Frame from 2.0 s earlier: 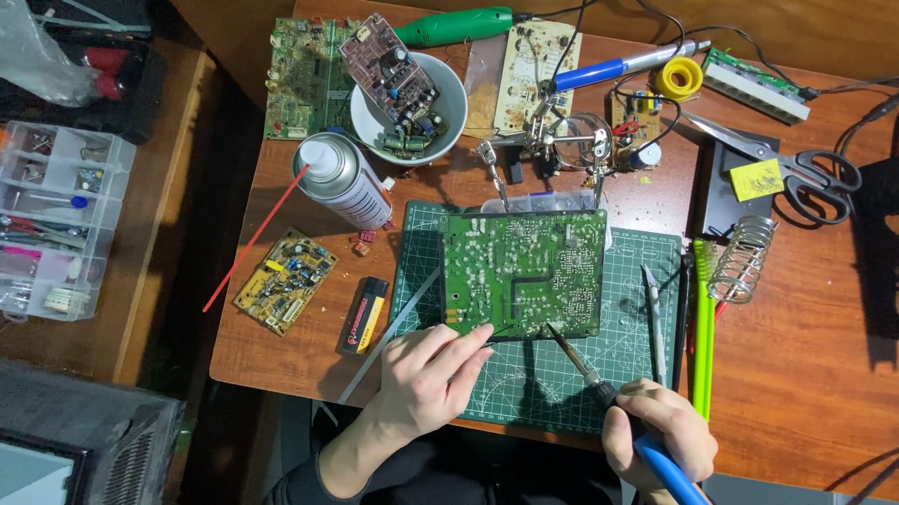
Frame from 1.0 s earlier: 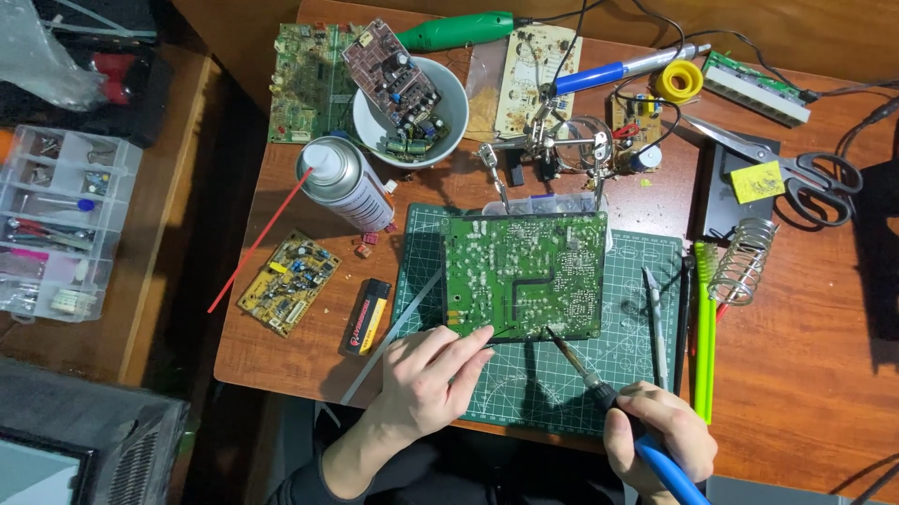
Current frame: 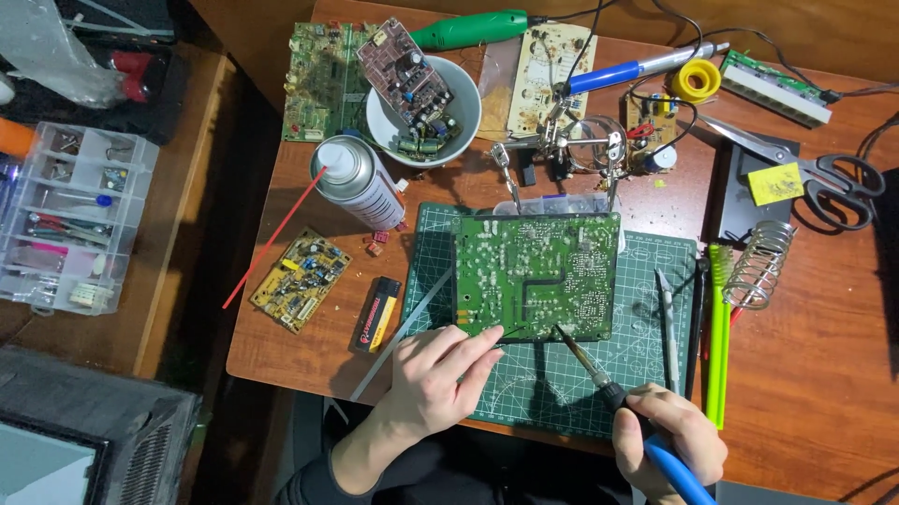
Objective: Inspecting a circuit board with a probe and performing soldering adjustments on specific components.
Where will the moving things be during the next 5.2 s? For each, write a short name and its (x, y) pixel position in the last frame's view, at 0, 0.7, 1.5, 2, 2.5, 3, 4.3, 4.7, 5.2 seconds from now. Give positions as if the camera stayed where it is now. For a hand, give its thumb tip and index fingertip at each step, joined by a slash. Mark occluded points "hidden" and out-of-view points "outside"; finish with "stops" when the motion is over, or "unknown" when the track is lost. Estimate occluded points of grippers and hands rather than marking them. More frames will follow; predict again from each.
blue-handled soldering iron: (615, 397) (615, 398) (616, 397) (619, 400) (616, 399) (615, 397) (617, 399) (655, 412) (697, 429)
right hand: (625, 406)/(636, 400) (623, 411)/(633, 405) (626, 408)/(636, 398) (633, 412)/(641, 403) (624, 409)/(634, 402) (627, 409)/(637, 401) (629, 411)/(638, 403) (674, 427)/(682, 415) (724, 434)/(722, 454)

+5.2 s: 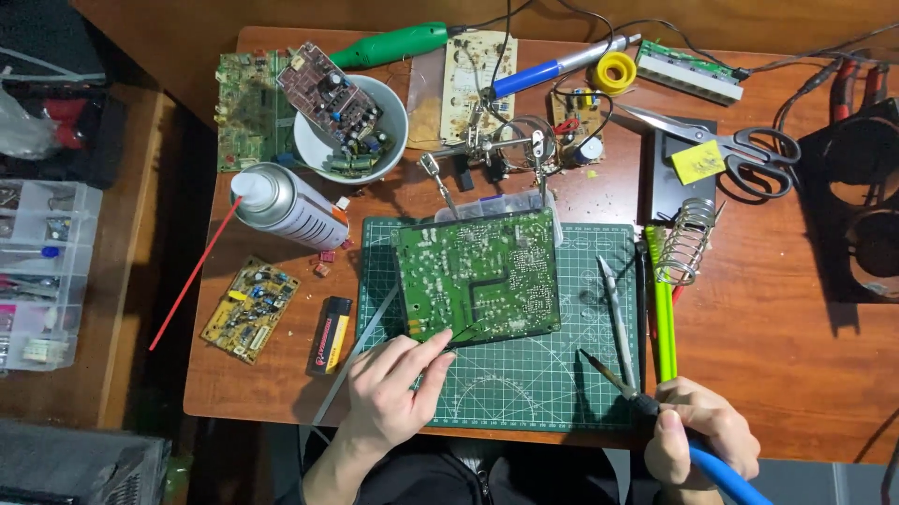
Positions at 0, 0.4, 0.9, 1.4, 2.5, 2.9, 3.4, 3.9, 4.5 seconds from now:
blue-handled soldering iron: (648, 407) (648, 406) (576, 392) (565, 388) stops
right hand: (671, 408)/(673, 428) (673, 407)/(672, 426) (590, 399)/(596, 396) (575, 396)/(582, 392) (574, 384)/(582, 395) (578, 382)/(582, 397) (574, 385)/(580, 394) stops

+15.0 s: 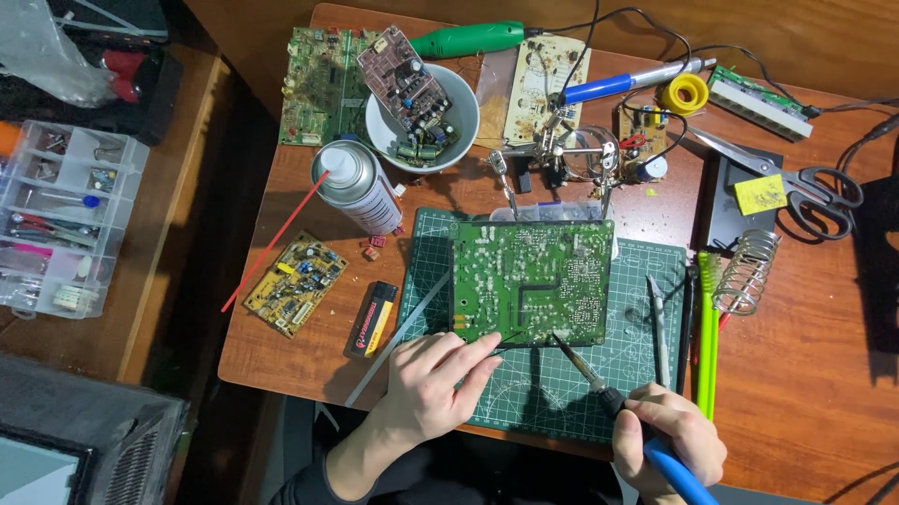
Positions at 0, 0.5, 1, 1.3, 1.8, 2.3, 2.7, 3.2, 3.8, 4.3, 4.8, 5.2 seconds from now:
blue-handled soldering iron: (614, 403) (610, 400) (613, 403) (613, 401) (615, 403) (614, 403) (613, 403) (610, 402) (608, 400) (611, 401) (649, 410) (681, 424)
right hand: (627, 410)/(632, 412) (621, 407)/(626, 409) (629, 409)/(632, 413) (627, 409)/(633, 411) (630, 408)/(634, 413) (627, 410)/(631, 413) (626, 408)/(628, 413) (621, 411)/(627, 413) (618, 406)/(625, 408) (625, 411)/(629, 410) (671, 420)/(672, 416) (710, 430)/(703, 440)

